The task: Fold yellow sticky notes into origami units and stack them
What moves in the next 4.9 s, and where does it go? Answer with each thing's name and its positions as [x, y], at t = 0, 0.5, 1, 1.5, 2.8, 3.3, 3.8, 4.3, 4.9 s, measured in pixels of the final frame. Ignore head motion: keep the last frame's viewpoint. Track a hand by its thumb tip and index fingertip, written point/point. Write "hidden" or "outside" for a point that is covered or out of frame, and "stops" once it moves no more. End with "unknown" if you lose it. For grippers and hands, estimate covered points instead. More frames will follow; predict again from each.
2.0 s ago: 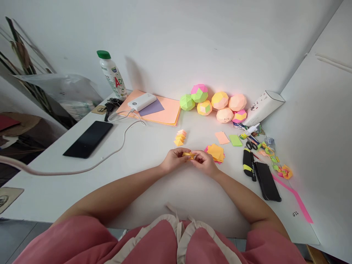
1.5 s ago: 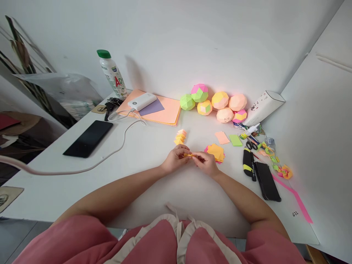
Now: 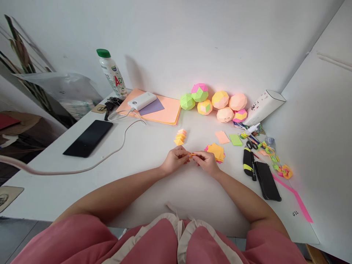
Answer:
left hand: [192, 155]/[194, 156] [193, 156]/[193, 157] [192, 155]/[190, 159] [191, 156]/[188, 158] [193, 156]/[185, 159] [191, 152]/[191, 160] [190, 151]/[189, 159] [188, 149]/[187, 158] [189, 149]/[189, 155]

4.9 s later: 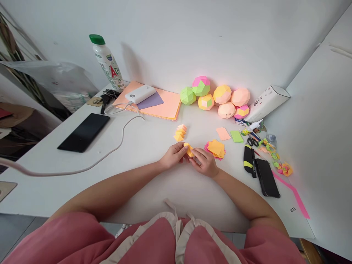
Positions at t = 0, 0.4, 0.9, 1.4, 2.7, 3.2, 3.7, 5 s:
left hand: [190, 146]/[189, 152] [192, 152]/[191, 151] [191, 148]/[190, 155] [191, 148]/[189, 158] [188, 156]/[193, 147] stops
right hand: [192, 158]/[189, 151] [195, 155]/[190, 149] [194, 156]/[187, 152] [192, 159]/[187, 159] [192, 155]/[191, 152] [193, 154]/[194, 155] [192, 154]/[193, 154] [195, 150]/[195, 152]

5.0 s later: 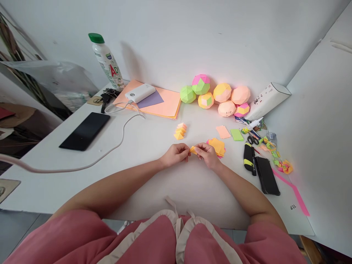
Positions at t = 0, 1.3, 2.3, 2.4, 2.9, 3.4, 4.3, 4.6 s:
left hand: [189, 152]/[188, 155] [193, 152]/[187, 155] [192, 148]/[187, 154] [193, 150]/[189, 154] [191, 147]/[193, 150] [191, 151]/[194, 148] [193, 150]/[192, 151] [192, 149]/[190, 151]

